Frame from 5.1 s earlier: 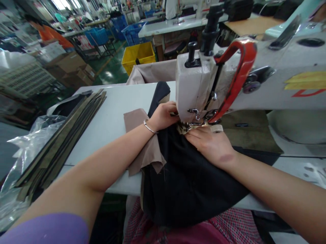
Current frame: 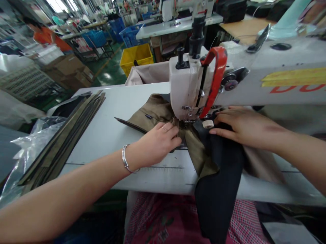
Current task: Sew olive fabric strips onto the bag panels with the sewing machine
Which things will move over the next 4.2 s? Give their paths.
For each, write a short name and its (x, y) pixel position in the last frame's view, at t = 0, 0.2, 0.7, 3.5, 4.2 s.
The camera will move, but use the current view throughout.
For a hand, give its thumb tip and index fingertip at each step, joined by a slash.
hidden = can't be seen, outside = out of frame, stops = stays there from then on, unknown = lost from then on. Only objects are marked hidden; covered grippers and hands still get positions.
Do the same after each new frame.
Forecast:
black and olive bag panel with tan lining: (206, 149) (205, 154) (204, 157) (205, 145) (204, 150)
left hand: (173, 146)/(178, 145) (171, 144)/(179, 142) (178, 145)/(185, 140) (178, 145)/(189, 134) (178, 146)/(189, 135)

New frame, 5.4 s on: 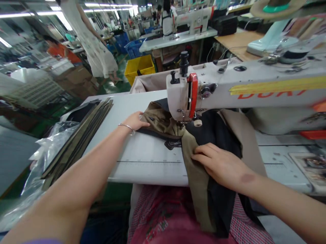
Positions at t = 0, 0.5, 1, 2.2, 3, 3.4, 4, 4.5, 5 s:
black and olive bag panel with tan lining: (201, 139) (193, 147) (194, 144) (200, 144) (202, 148) (202, 148) (199, 157) (198, 154) (197, 154)
left hand: (149, 122)/(142, 112) (162, 173)/(154, 139) (162, 191)/(176, 182) (178, 164)/(183, 159) (178, 148)/(177, 149) (181, 160)/(182, 155) (181, 179)/(190, 159) (181, 177)/(189, 159) (179, 169)/(188, 154)
right hand: (205, 163)/(193, 158) (192, 160)/(182, 147) (193, 165)/(184, 155) (231, 198)/(202, 185) (228, 202)/(199, 186) (222, 210)/(198, 189) (196, 144)/(187, 132) (198, 145)/(188, 138) (196, 143)/(186, 136)

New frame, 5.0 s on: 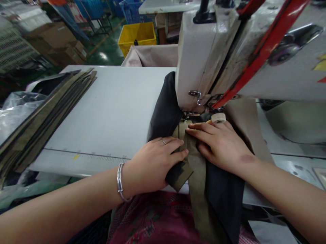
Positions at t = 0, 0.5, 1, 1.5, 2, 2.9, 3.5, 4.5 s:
black and olive bag panel with tan lining: (200, 156) (198, 149) (197, 144) (201, 137) (197, 143) (196, 141) (195, 138) (191, 127)
left hand: (175, 174)/(188, 155) (175, 159)/(187, 143) (174, 150)/(187, 134) (177, 149)/(183, 141) (178, 189)/(187, 173) (181, 184)/(187, 171) (181, 182)/(190, 165) (182, 147)/(189, 136)
right hand: (200, 142)/(188, 131) (198, 136)/(187, 127) (200, 137)/(190, 128) (210, 195)/(198, 177) (204, 202)/(193, 189) (204, 206)/(193, 195) (206, 204)/(194, 200) (194, 159)/(193, 158)

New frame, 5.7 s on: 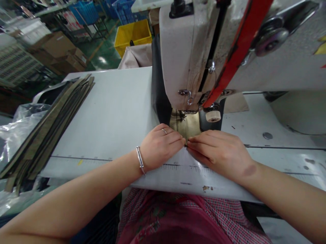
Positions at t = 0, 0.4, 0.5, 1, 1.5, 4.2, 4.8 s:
black and olive bag panel with tan lining: (183, 122) (182, 120) (181, 119) (179, 116) (167, 102) (117, 133) (114, 123)
left hand: (183, 145)/(185, 143) (182, 141)/(185, 138) (182, 140)/(185, 137) (181, 140)/(185, 138) (179, 134)/(183, 133) (162, 131)/(168, 121) (163, 142)/(177, 130)
right hand: (193, 149)/(191, 147) (193, 146)/(189, 141) (193, 145)/(188, 141) (194, 144)/(190, 141) (192, 140)/(186, 132) (180, 151)/(176, 146) (193, 190)/(187, 177)

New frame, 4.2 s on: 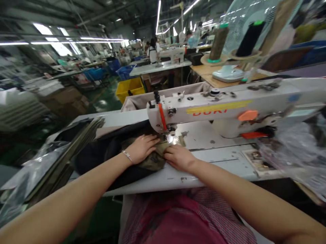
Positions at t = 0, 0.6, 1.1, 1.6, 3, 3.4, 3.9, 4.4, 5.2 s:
black and olive bag panel with tan lining: (125, 152) (123, 146) (128, 143) (133, 140) (119, 160) (119, 160) (122, 157) (123, 152) (124, 152)
short narrow olive fabric strip: hidden hidden hidden hidden (203, 176) (182, 185) (168, 144) stops
left hand: (153, 148)/(157, 142) (155, 156)/(163, 146) unknown
right hand: (166, 160)/(164, 158) (174, 181)/(171, 175) (321, 146)/(325, 145) (316, 140)/(325, 140) (206, 184)/(209, 185) (183, 189)/(189, 192) (173, 152)/(175, 152) (173, 147)/(175, 148) (175, 146)/(170, 144)

